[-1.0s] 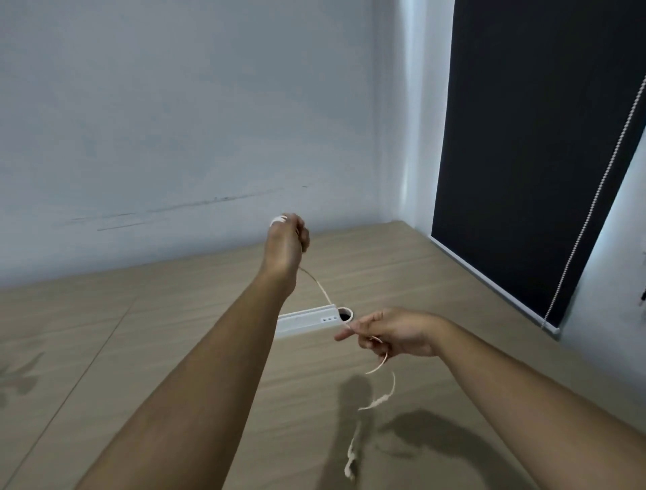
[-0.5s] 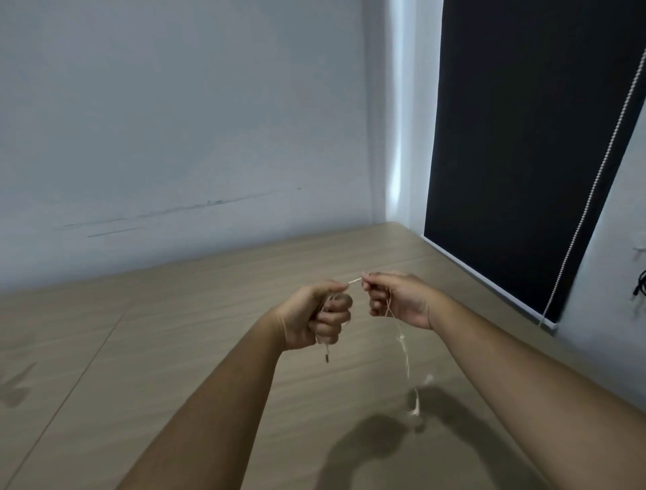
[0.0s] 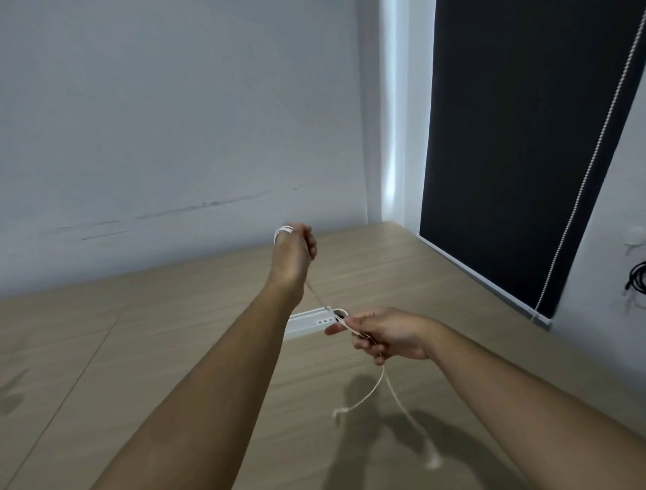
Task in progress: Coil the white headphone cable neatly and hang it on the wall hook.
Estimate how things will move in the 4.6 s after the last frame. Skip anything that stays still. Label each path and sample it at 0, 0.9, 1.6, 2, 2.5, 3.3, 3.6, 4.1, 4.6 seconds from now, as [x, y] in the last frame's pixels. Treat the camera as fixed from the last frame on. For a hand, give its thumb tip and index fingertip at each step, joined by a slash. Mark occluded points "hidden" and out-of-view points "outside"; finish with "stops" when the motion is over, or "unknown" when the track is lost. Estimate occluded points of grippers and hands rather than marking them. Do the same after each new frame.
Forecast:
white wired earphones: [328, 308] [332, 314] [352, 293] [341, 296] [396, 327] [568, 307] [617, 295] [616, 245] [616, 258]
left hand: [302, 231]/[310, 235] [346, 295]/[327, 305] [346, 249]/[357, 264] [342, 265]/[346, 268] [408, 289]/[391, 329] [551, 291]/[565, 301] [604, 282]/[613, 290] [611, 231]/[615, 237] [603, 248]/[602, 261]
right hand: [343, 317]/[327, 333] [352, 287]/[340, 294] [353, 290]/[347, 298] [361, 326]/[349, 333] [404, 324]/[392, 307] [575, 303]/[575, 298] [629, 288]/[639, 285] [642, 233]/[641, 238] outside/[639, 246]

